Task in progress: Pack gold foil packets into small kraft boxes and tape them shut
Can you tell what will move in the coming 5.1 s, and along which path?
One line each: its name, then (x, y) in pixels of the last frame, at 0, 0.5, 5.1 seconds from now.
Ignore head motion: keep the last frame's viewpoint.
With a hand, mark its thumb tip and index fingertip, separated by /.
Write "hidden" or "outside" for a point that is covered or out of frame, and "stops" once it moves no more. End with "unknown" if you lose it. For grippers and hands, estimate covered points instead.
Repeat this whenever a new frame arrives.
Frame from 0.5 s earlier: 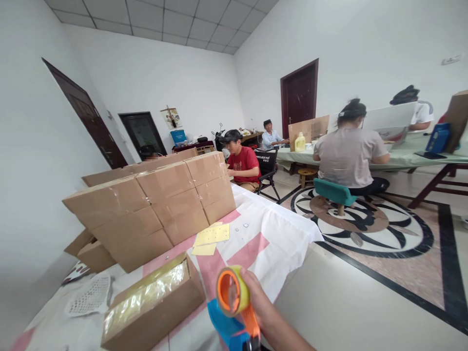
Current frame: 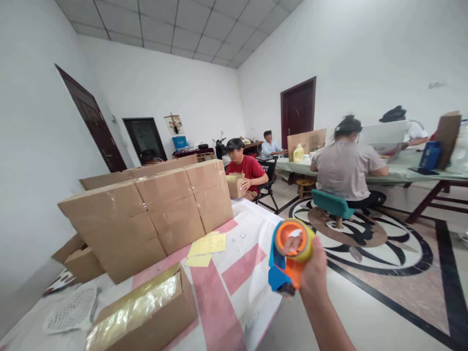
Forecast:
orange and blue tape dispenser: (226, 286) (224, 262) (223, 265)
kraft box with glossy yellow tape: (145, 314) (145, 314) (244, 226)

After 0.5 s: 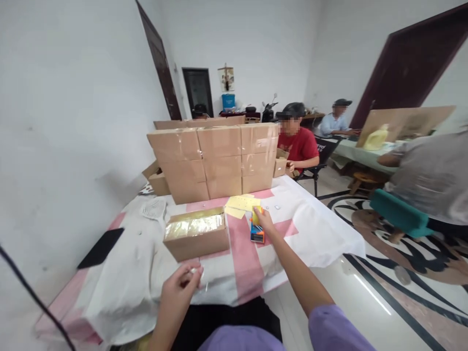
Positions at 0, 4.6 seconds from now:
kraft box with glossy yellow tape: (197, 234) (284, 202)
left hand: (202, 267)/(199, 270) (270, 182)/(268, 178)
right hand: (253, 204)/(253, 211) (302, 228)/(343, 204)

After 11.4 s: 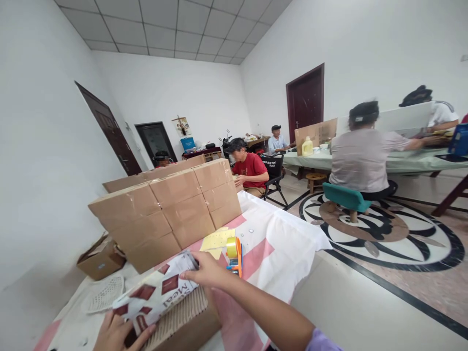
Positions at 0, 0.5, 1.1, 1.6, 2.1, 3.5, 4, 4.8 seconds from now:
orange and blue tape dispenser: (234, 255) (234, 255) (234, 255) (234, 255) (234, 255) (228, 258) (224, 273) (213, 292)
kraft box with torn corrugated flap: hidden hidden (163, 338) (161, 334) (164, 336) (176, 324) (164, 315) (164, 315)
white and brown snack packet: (157, 291) (149, 298) (155, 313) (154, 319) (158, 318) hidden hidden hidden
right hand: (180, 280)/(183, 270) (173, 283)/(176, 273) (180, 302)/(172, 301) (174, 308)/(181, 297) (181, 312)/(161, 324) (230, 248)/(236, 241) (224, 266)/(222, 265) (224, 267)/(225, 283)

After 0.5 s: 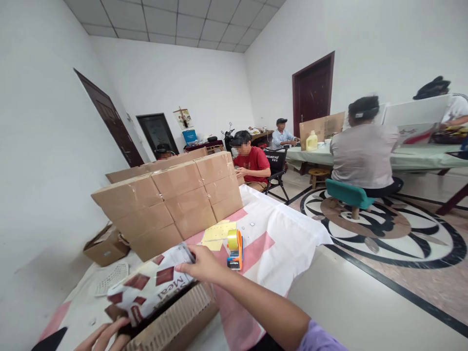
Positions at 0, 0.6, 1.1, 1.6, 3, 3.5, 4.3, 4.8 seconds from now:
orange and blue tape dispenser: (234, 250) (234, 250) (234, 250) (234, 250) (230, 249) (226, 263) (214, 281) (211, 309)
kraft box with torn corrugated flap: hidden (167, 321) (164, 318) (167, 319) (179, 309) (167, 300) stops
white and brown snack packet: (152, 285) (159, 298) (157, 304) (161, 303) hidden hidden hidden hidden
strip of clear tape: hidden hidden hidden hidden hidden hidden (226, 338) outside
right hand: (176, 271)/(178, 262) (183, 289)/(175, 288) (177, 294)/(184, 285) (183, 299)/(164, 309) (232, 239)/(238, 233) (226, 257)/(224, 256) (225, 258)/(227, 273) (230, 273)/(218, 308)

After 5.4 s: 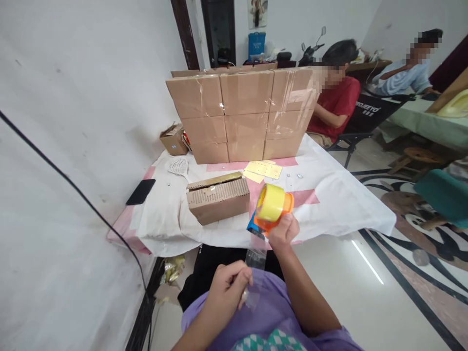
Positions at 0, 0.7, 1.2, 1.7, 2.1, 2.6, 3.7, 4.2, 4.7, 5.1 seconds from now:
orange and blue tape dispenser: (270, 211) (286, 193) (277, 186) stops
strip of clear tape: (254, 271) (233, 256) (231, 251) (231, 238) (235, 200) (217, 185) (226, 181) (231, 178) (238, 178) (238, 178)
left hand: (248, 267)/(248, 289) (232, 242)/(234, 254) (230, 235)/(235, 240) (229, 236)/(234, 237) (210, 209)/(206, 198) (218, 197)/(214, 188) (216, 198)/(216, 193) (224, 186)/(224, 181) (230, 178)/(229, 181) (230, 178)/(230, 182)
right hand: (284, 211)/(276, 223) (304, 183)/(291, 191) (276, 199)/(272, 198) (231, 226)/(229, 232) (237, 191)/(237, 196) (217, 176)/(219, 180) (230, 167)/(232, 165) (238, 185)/(238, 170) stops

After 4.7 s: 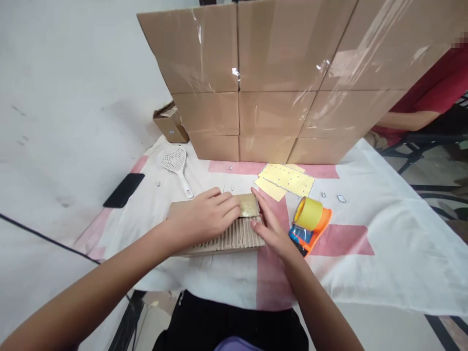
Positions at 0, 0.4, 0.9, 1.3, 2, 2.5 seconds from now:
right hand: (249, 219)/(251, 190) (249, 220)/(250, 189) (250, 221)/(250, 191) (250, 222)/(250, 191) (236, 214)/(249, 202) (237, 214)/(250, 204)

